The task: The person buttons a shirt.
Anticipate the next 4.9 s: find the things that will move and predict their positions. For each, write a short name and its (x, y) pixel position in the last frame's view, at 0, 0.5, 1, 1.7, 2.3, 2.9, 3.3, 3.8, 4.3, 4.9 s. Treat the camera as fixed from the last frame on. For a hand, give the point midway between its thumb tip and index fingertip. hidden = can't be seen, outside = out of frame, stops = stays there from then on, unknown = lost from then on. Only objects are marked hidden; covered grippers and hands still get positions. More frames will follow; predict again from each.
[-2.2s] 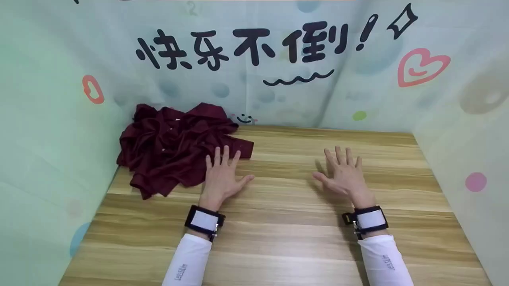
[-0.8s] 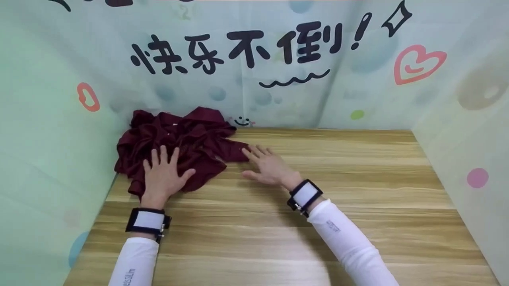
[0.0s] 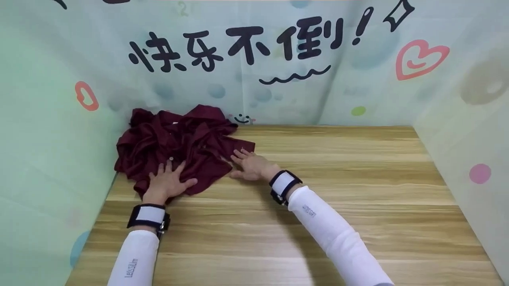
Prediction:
maroon button-up shirt: (178, 148) (192, 153) (206, 157) (210, 159) (226, 162) (267, 172) (277, 175) (277, 175) (289, 182) (290, 183)
left hand: (189, 164) (213, 171) (223, 169) (188, 164) (209, 166) (249, 175) (233, 155) (215, 162) (217, 161) (218, 158)
right hand: (230, 159) (257, 158) (263, 151) (244, 160) (265, 162) (314, 169) (327, 149) (309, 155) (341, 163) (356, 148)

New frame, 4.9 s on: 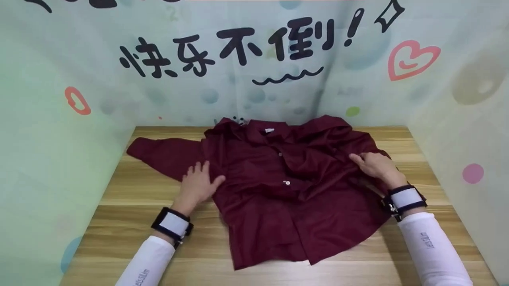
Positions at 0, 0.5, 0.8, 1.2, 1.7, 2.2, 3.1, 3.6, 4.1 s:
maroon button-up shirt: (286, 186) (281, 186) (277, 186) (277, 187) (275, 188) (272, 191) (276, 192) (279, 193) (271, 193)
left hand: (212, 163) (208, 162) (198, 157) (205, 163) (229, 189) (221, 170) (164, 153) (218, 158) (224, 166)
right hand: (352, 148) (360, 143) (367, 138) (357, 143) (352, 191) (356, 191) (321, 155) (302, 154) (289, 149)

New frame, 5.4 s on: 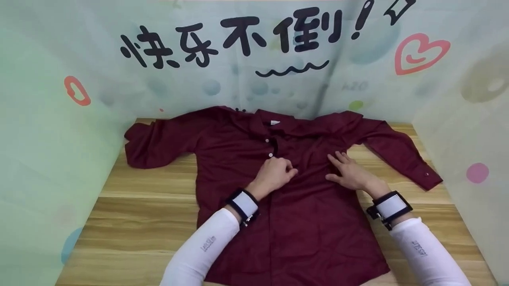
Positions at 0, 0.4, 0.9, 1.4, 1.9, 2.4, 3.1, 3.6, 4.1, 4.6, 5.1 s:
left hand: (293, 165) (269, 173) (247, 157) (235, 162) (219, 157) (208, 156) (222, 155) stops
right hand: (326, 160) (330, 162) (317, 150) (313, 155) (325, 155) (333, 156) (291, 130) (283, 126) (301, 131) (263, 125) (263, 132)

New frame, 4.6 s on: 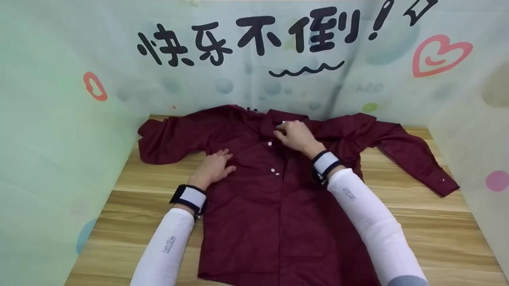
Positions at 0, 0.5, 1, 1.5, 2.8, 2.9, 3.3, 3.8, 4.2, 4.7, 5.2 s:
left hand: (232, 155) (233, 156) (243, 163) (249, 168) (276, 120) (275, 122) (275, 125) (274, 127) (271, 130) stops
right hand: (275, 125) (274, 132) (280, 109) (276, 121) (278, 130) (278, 129) (278, 128) (289, 149) (306, 167) (299, 144) (287, 134)

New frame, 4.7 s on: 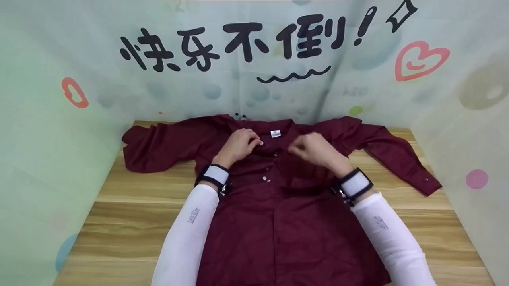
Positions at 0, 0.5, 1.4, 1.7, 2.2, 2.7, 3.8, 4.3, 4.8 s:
right hand: (288, 149) (276, 139) (287, 134) (283, 135) (282, 138) (280, 140) (271, 135) stops

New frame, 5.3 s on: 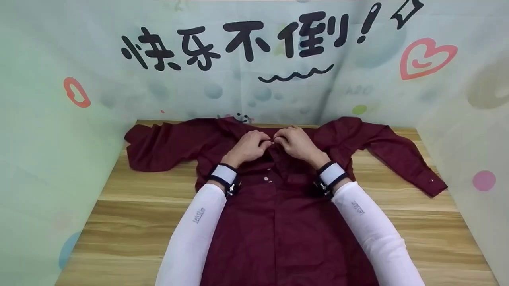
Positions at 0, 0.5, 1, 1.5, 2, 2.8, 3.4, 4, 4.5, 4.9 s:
left hand: (270, 138) (271, 140) (273, 137) (273, 138) (265, 133) (265, 147) (261, 143) (257, 183) (246, 196) (238, 206)
right hand: (273, 134) (274, 135) (275, 134) (276, 134) (284, 129) (283, 148) (280, 139) (295, 176) (306, 184) (300, 185)

